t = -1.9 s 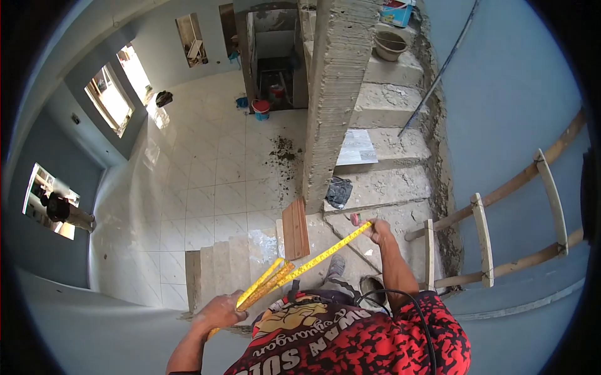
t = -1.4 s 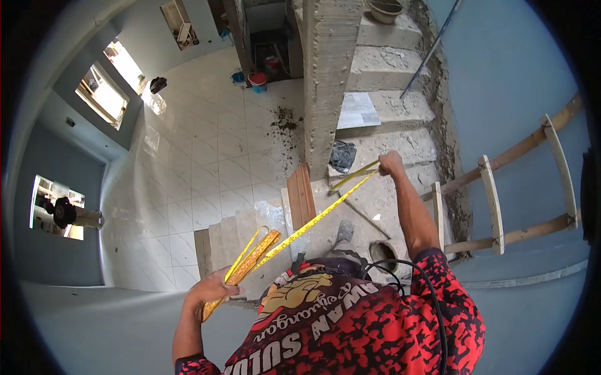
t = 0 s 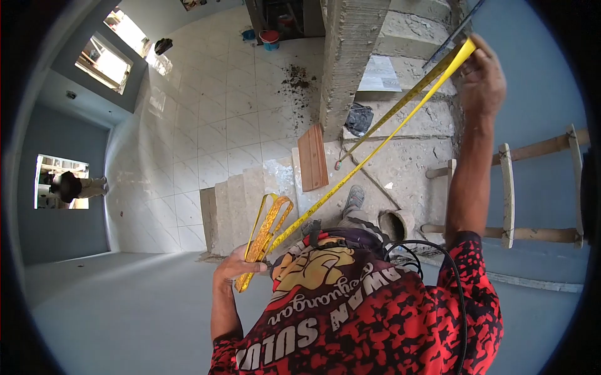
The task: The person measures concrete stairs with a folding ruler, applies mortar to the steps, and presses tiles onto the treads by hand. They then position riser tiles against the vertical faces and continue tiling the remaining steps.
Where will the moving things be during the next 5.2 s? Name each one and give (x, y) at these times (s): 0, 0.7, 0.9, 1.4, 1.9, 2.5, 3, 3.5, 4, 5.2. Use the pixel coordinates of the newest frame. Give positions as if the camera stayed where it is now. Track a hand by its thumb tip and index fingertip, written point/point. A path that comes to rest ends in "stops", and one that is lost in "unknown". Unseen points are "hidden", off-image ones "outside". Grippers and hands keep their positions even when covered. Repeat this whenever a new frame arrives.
yellow folded measuring tape: (262, 242) (262, 260) (254, 254) (279, 233) (287, 228) (289, 237) (292, 239) (288, 236) (294, 111) (471, 174)
left hand: (264, 268)/(268, 250) (269, 279)/(270, 253) (262, 271)/(260, 249) (285, 257)/(287, 243) (294, 244)/(292, 236) (302, 239)/(301, 229) (307, 253)/(303, 230) (286, 257)/(304, 231) (251, 182)/(282, 179) (391, 172)/(390, 172)

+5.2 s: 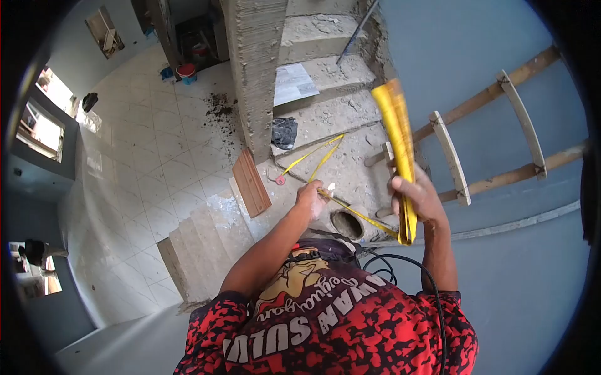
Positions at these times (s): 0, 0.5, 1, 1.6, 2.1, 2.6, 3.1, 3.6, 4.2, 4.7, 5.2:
yellow folded measuring tape: (402, 159) (350, 214) (360, 227) (336, 236) (305, 246) (298, 254) (293, 241) (293, 243) (258, 253) (253, 248) (242, 242)
left hand: (322, 181)/(321, 181) (318, 179)/(331, 179) (317, 186)/(316, 182) (298, 229)/(294, 213) (286, 272)/(272, 247) (280, 284)/(276, 265) (270, 261)/(272, 255) (273, 266)/(272, 264) (237, 286)/(231, 273) (224, 278)/(228, 265) (226, 298)/(208, 246)
right hand: (394, 180)/(389, 164) (351, 226)/(354, 220) (364, 245)/(364, 237) (347, 242)/(338, 245) (315, 255)/(310, 254) (318, 258)/(316, 246) (304, 236)/(296, 230) (305, 239)/(294, 228) (276, 237)/(259, 230) (275, 235)/(260, 226) (267, 232)/(260, 216)

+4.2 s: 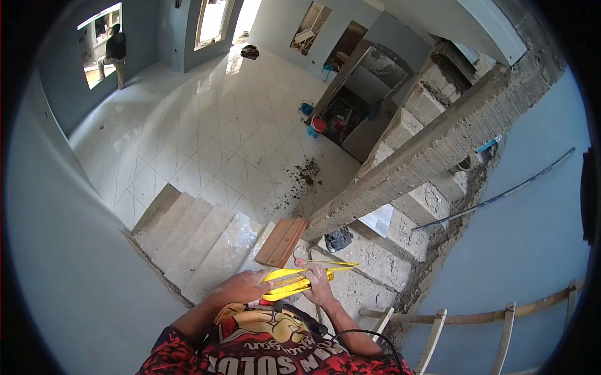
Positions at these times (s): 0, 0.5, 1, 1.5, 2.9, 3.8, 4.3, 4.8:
yellow folded measuring tape: (293, 282) (297, 276) (305, 266) (281, 234) (229, 222) (248, 224) (273, 273) (284, 285)
left hand: (274, 283)/(268, 273) (278, 270)/(279, 266) (289, 281)/(302, 244) (302, 248)/(285, 229) (214, 193)/(213, 198) (262, 201)/(240, 193) (309, 266)/(296, 257) (318, 281)/(305, 274)
right hand: (302, 287)/(301, 272) (307, 285)/(308, 270) (307, 278)/(315, 265) (284, 277)/(291, 262) (333, 292)/(332, 288) (330, 289)/(322, 280) (333, 270)/(330, 258) (354, 250)/(356, 246)

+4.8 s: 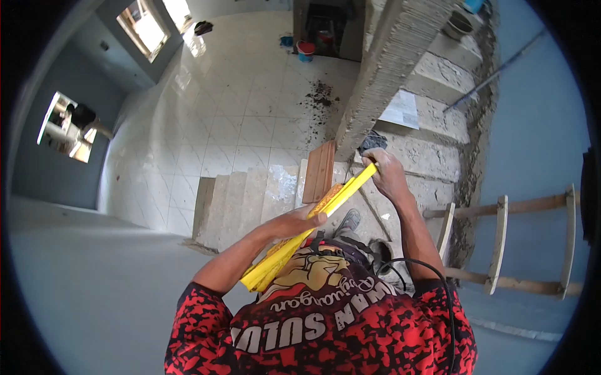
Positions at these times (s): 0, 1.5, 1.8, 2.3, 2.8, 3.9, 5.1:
yellow folded measuring tape: (302, 232) (254, 165) (241, 177) (152, 214) (112, 172) (61, 168) (286, 247)
left hand: (329, 217)/(324, 209) (271, 170)/(259, 117) (269, 190)/(253, 122) (84, 268)/(55, 181) (31, 182)/(30, 129) (53, 142)/(32, 142) (301, 222)/(299, 236)
right hand: (366, 161)/(368, 156) (309, 206)/(300, 209) (305, 218)/(295, 224) (337, 195)/(338, 188) (327, 203)/(325, 194) (324, 189)/(327, 189) (334, 229)/(340, 215)

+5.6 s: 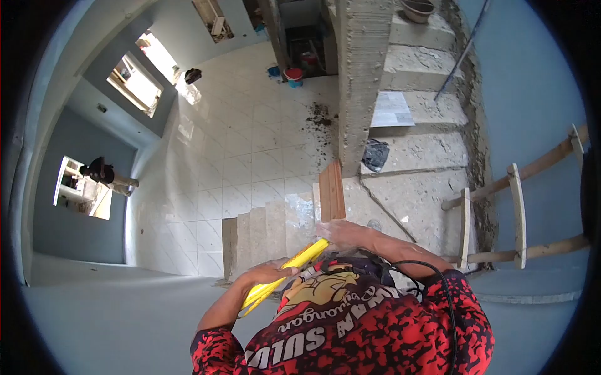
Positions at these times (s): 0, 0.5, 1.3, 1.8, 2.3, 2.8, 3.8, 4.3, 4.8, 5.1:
yellow folded measuring tape: (282, 274) (259, 264) (225, 204) (225, 218) (254, 196) (265, 181) (299, 179) (383, 123) (499, 148) (503, 139)
left hand: (297, 271)/(294, 264) (255, 273)/(267, 263) (202, 201)/(204, 180) (211, 207)/(208, 190) (266, 195)/(254, 181) (279, 186)/(266, 175) (343, 210)/(342, 182) (420, 141)/(405, 136) (468, 158)/(458, 152) (464, 155)/(458, 150)
right hand: (326, 251)/(317, 237) (372, 182)/(370, 179) (289, 228)/(285, 214) (279, 242)/(270, 236) (299, 241)/(298, 218) (314, 234)/(308, 207) (350, 226)/(344, 203) (423, 176)/(417, 151) (492, 185)/(491, 177) (500, 169)/(501, 162)

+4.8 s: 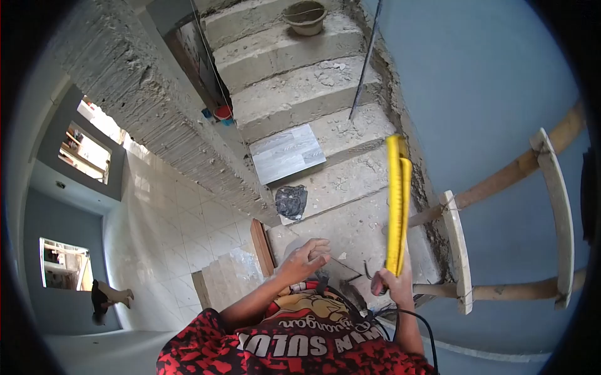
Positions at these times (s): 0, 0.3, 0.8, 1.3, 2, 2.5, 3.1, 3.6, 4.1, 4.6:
yellow folded measuring tape: (398, 211) (415, 182) (397, 70) (361, 35) outside (343, 6) outside outside hidden hidden
left hand: (328, 258)/(325, 241) (345, 232)/(343, 219) (283, 99)/(276, 95) (226, 100)/(218, 100) (123, 15)/outside (124, 10)/outside (129, 11)/(104, 1) (131, 5)/outside outside unknown
right hand: (379, 273)/(386, 254) (403, 236)/(411, 219) (411, 106)/(414, 95) (384, 58)/(383, 52) (379, 17)/(373, 15) (374, 21)/(367, 16) outside outside outside unknown

